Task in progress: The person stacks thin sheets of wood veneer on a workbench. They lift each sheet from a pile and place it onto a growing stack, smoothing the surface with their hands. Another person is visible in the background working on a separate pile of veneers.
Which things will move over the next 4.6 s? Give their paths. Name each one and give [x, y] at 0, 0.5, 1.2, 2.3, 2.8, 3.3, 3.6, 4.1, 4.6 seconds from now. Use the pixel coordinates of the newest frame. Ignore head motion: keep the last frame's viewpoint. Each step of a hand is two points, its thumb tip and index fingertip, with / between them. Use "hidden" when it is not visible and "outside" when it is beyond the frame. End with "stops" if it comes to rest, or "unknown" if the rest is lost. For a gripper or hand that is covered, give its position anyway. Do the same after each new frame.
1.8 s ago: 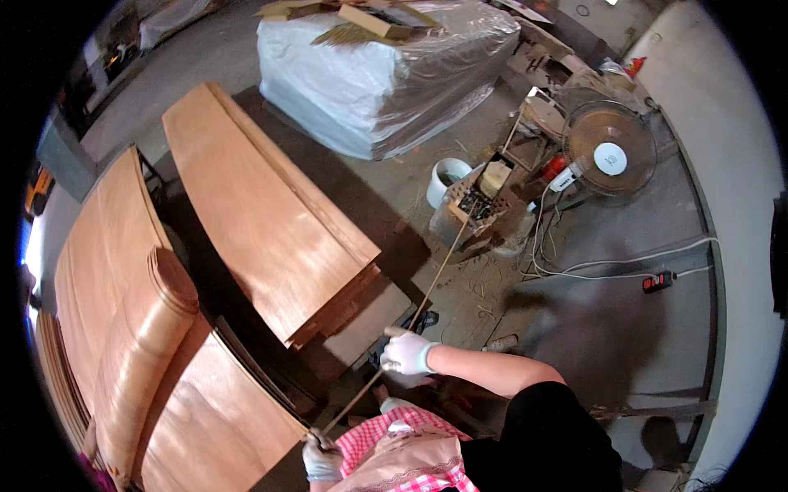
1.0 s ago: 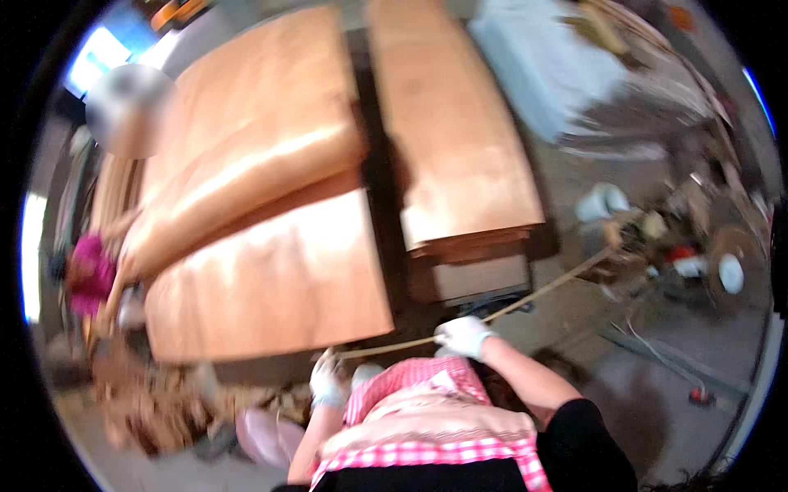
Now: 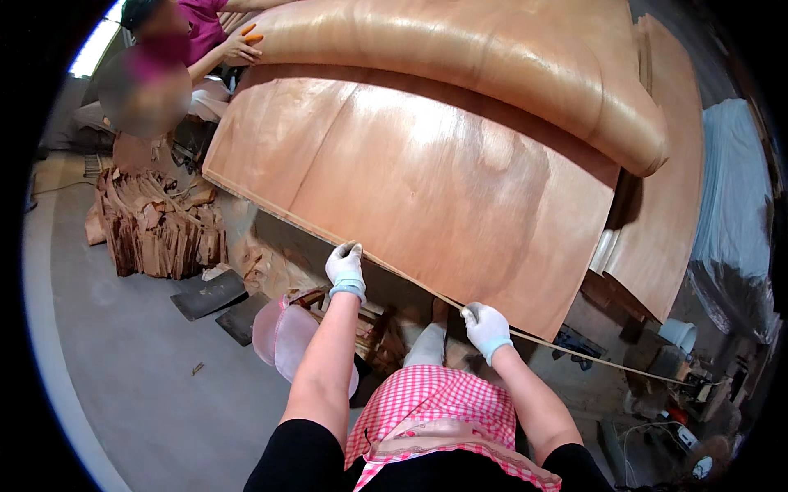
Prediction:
long narrow brown paper tape: [419, 284] [418, 277] [439, 290] [489, 314] [494, 316] [606, 370] [620, 371] [615, 377] [610, 383]
left hand: [359, 244]/[354, 242] [362, 247]/[357, 247] [356, 248]/[311, 252] [454, 295]/[420, 253] unknown
right hand: [465, 311]/[468, 310] [467, 301]/[470, 303] [509, 319]/[515, 324] [517, 322]/[520, 326] [539, 330]/[546, 334] [546, 341]/[544, 349] [537, 338]/[536, 346] [538, 329]/[543, 335] [547, 352]/[551, 356]

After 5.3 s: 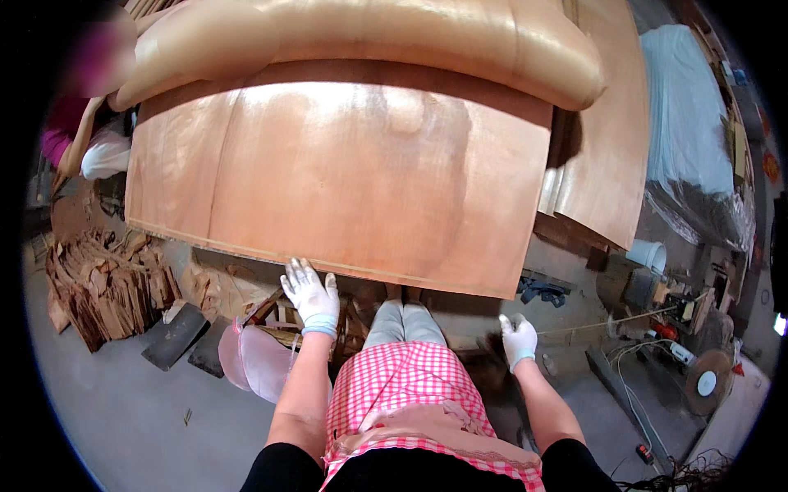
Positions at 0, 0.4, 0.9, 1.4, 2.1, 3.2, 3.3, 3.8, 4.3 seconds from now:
long narrow brown paper tape: [591, 326] [605, 335] [664, 354] [507, 332] [497, 383] [444, 420] [451, 412] [426, 356] [341, 328]
left hand: [328, 276]/[301, 259] [392, 304]/[375, 276] [297, 294]/[282, 270] [249, 244]/[242, 217] [325, 358]/[313, 333] [276, 361]/[282, 339] [276, 351]/[281, 332] [246, 310]/[248, 302] [184, 285]/[184, 278]
right hand: [502, 318]/[509, 323] [500, 327]/[510, 330] [481, 329]/[493, 329] [332, 313]/[352, 310] [310, 366]/[327, 355] [284, 364]/[282, 330] [282, 364]/[278, 329] [311, 355]/[316, 342] [403, 356]/[415, 336]

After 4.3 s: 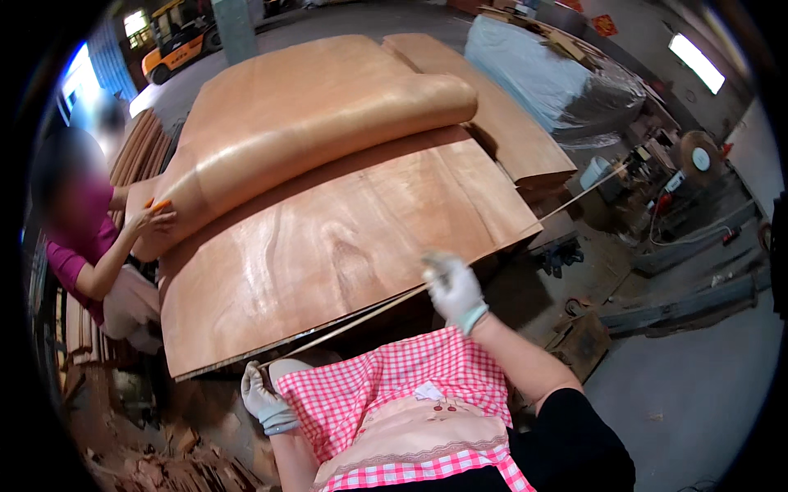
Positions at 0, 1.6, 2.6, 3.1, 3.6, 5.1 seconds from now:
long narrow brown paper tape: [382, 309] [402, 297] [377, 306] [353, 323] [328, 329] [271, 351]
left hand: [251, 368]/[249, 365] [203, 377]/[211, 376] [208, 384]/[207, 378] [204, 383]/[202, 380] [205, 382]/[200, 378] [177, 370]/[177, 372]
right hand: [425, 275]/[423, 261] [438, 280]/[440, 278] [478, 252]/[478, 246] [472, 267]/[470, 263] [469, 263]/[476, 257] [450, 272]/[453, 274]

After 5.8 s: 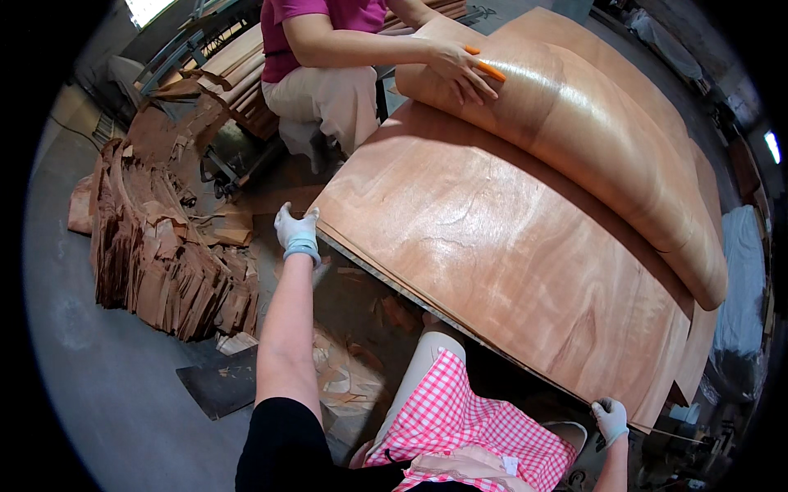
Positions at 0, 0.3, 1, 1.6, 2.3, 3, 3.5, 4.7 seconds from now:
long narrow brown paper tape: [443, 314] [448, 310] [454, 320] [479, 333] [553, 372] [579, 386] [609, 402] [642, 446]
left hand: [313, 210]/[292, 204] [316, 208]/[308, 208] [343, 234]/[314, 212] [341, 237]/[307, 210] [504, 318]/[500, 277] [537, 344]/[541, 307] [598, 383]/[607, 353] [587, 440]/[597, 428]
right hand: [595, 406]/[593, 408] [595, 403]/[593, 406] [592, 405]/[591, 407] [590, 394]/[595, 396] [579, 389]/[584, 390] [611, 408]/[615, 410] [625, 416]/[624, 413] [589, 437]/[592, 433]

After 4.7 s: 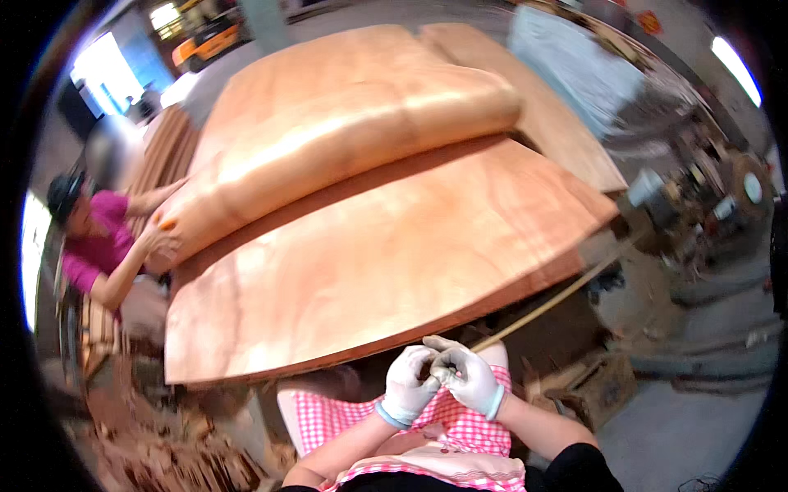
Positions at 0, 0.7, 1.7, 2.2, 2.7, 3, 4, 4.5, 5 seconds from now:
long narrow brown paper tape: [536, 314] [315, 365] [294, 371] [352, 351] [450, 314] [487, 303] [522, 327] [330, 361] [290, 371]
left hand: [445, 371]/[436, 357] [236, 374]/[233, 376] [198, 377]/[197, 380] [223, 352]/[199, 355] [399, 328]/[367, 294] [390, 331]/[362, 296] [410, 392]/[404, 383] [254, 370]/[249, 372] [199, 376]/[198, 382]
right hand: [436, 371]/[436, 365] [449, 324]/[453, 322] [453, 319]/[467, 314] [439, 326]/[458, 318] [494, 302]/[495, 298] [571, 268]/[573, 263] [395, 404]/[395, 396] [448, 330]/[454, 326] [462, 319]/[472, 317]

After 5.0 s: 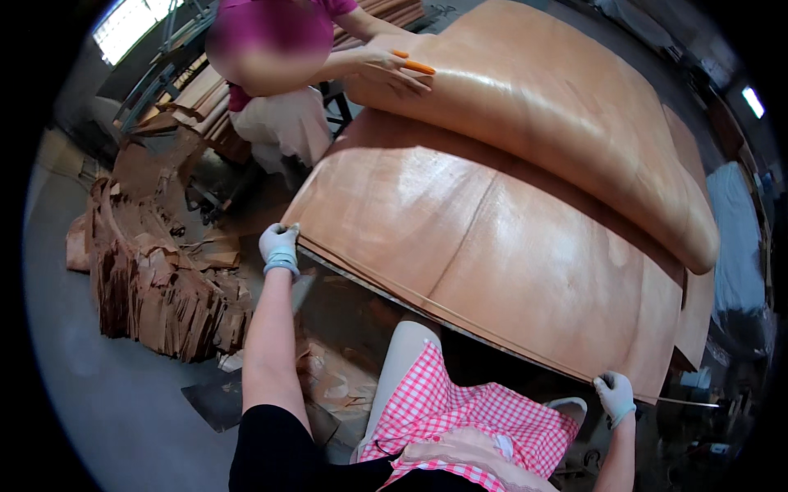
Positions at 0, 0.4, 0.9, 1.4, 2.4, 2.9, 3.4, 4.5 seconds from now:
long narrow brown paper tape: [437, 314] [457, 321] [558, 363] [596, 379] [639, 420] [483, 342] [444, 346] [457, 317]
left hand: [296, 227]/[288, 231] [293, 228]/[273, 223] [551, 354]/[556, 312] [545, 355]/[552, 311] [557, 414]/[559, 401] [362, 281]/[359, 282] [282, 261]/[282, 263] [290, 229]/[261, 217]
right hand: [595, 381]/[598, 383] [575, 374]/[585, 377] [566, 366]/[572, 368] [642, 396]/[642, 393] [555, 413]/[554, 405] [597, 393]/[596, 392] [607, 403]/[605, 407] [567, 367]/[578, 373]

